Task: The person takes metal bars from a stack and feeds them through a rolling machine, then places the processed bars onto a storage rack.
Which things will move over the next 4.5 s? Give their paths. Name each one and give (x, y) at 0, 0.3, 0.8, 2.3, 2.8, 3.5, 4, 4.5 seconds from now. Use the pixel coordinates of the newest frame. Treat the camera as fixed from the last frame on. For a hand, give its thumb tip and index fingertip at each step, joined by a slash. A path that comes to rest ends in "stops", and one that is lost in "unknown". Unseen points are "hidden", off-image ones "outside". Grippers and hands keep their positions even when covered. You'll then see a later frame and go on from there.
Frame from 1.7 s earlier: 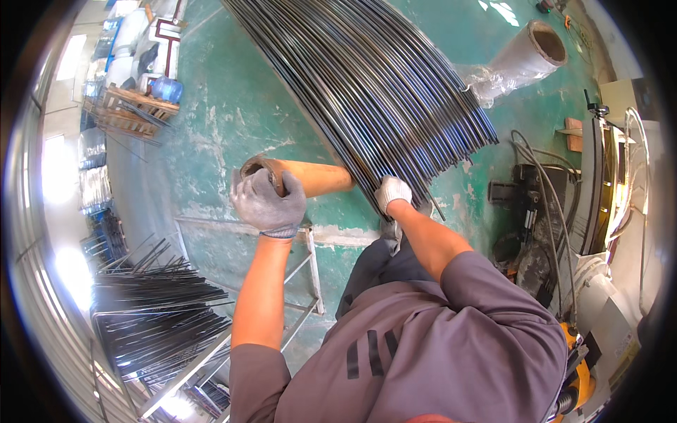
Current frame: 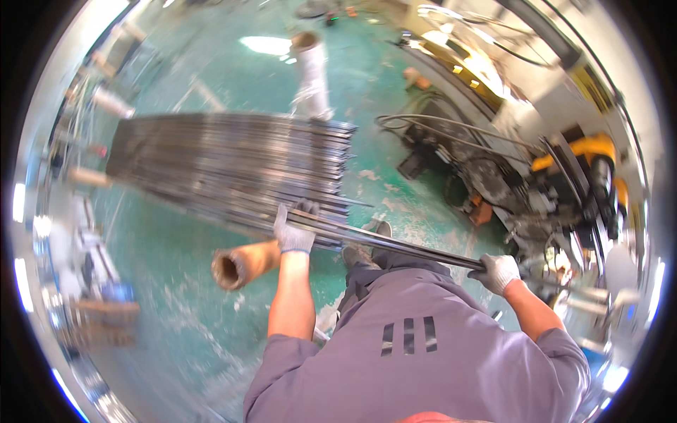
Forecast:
bundle of long dark metal bars: (323, 225) (349, 244) (452, 200) (518, 168) (515, 166) (514, 166) (519, 160) (517, 147)
left hand: (288, 203)/(297, 203) (330, 211)/(337, 218) (501, 149)/(498, 145) (508, 74)/(512, 85) (514, 89)/(517, 93) (526, 103)/(530, 106) (521, 99)/(522, 103) (468, 56)/(477, 63)
right hand: (471, 274)/(485, 268) (497, 285)/(502, 284) (545, 252)/(544, 248) (563, 212)/(560, 213) (566, 209)/(565, 209) (578, 214)/(576, 214) (554, 237)/(550, 238) (523, 250)/(520, 252)

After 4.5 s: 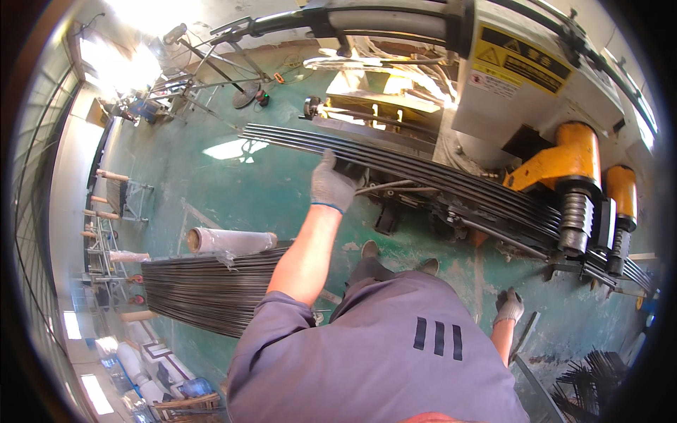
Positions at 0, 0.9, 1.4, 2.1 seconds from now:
bundle of long dark metal bars: (460, 185) (461, 186) (476, 193) (476, 256)
left hand: (326, 149)/(344, 144) (244, 126)/(261, 124) (237, 130)/(253, 125) (405, 206)/(406, 199)
right hand: (512, 287)/(510, 289) (474, 314)/(469, 315) (467, 292)/(465, 294) (507, 279)/(505, 282)

